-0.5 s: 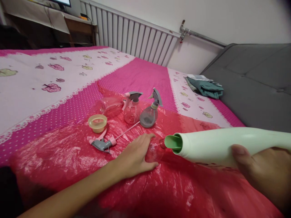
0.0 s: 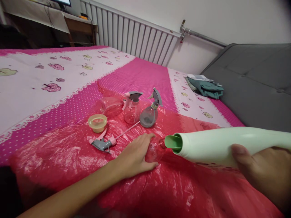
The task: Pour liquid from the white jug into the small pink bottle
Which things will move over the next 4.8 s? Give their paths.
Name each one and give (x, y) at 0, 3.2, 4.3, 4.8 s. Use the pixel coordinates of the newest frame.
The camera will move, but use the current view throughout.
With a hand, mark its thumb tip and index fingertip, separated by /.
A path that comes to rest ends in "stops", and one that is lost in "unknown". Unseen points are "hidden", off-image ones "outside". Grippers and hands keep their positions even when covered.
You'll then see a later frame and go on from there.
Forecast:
white jug with green spout: (236, 147) outside (265, 154) (284, 143)
small open pink bottle: (155, 151) (142, 137) stops
left hand: (156, 163)/(157, 139) (146, 146)/(143, 125) stops
right hand: (230, 143)/(230, 145) outside outside/(284, 140) outside

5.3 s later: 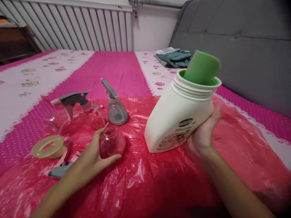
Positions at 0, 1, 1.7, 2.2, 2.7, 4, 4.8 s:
white jug with green spout: (180, 115) (223, 89) (186, 116) (221, 107) (227, 93) (203, 108) (212, 112)
right hand: (222, 100)/(189, 101) (289, 92)/(245, 72) (234, 101)/(198, 96) (280, 107)/(254, 89) (278, 98)/(242, 76) (248, 106)/(213, 92) (259, 105)/(224, 94)

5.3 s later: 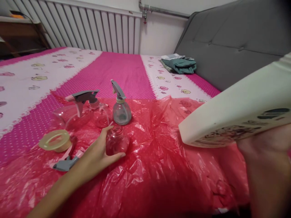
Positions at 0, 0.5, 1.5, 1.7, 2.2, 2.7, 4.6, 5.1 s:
white jug with green spout: (226, 104) (242, 81) (194, 117) (209, 113) (203, 113) (188, 125) (197, 117) (196, 117)
left hand: (123, 150)/(115, 128) (123, 149)/(115, 127) (123, 149)/(116, 128) (124, 150)/(116, 127) (125, 153)/(119, 128) (126, 154)/(121, 128) stops

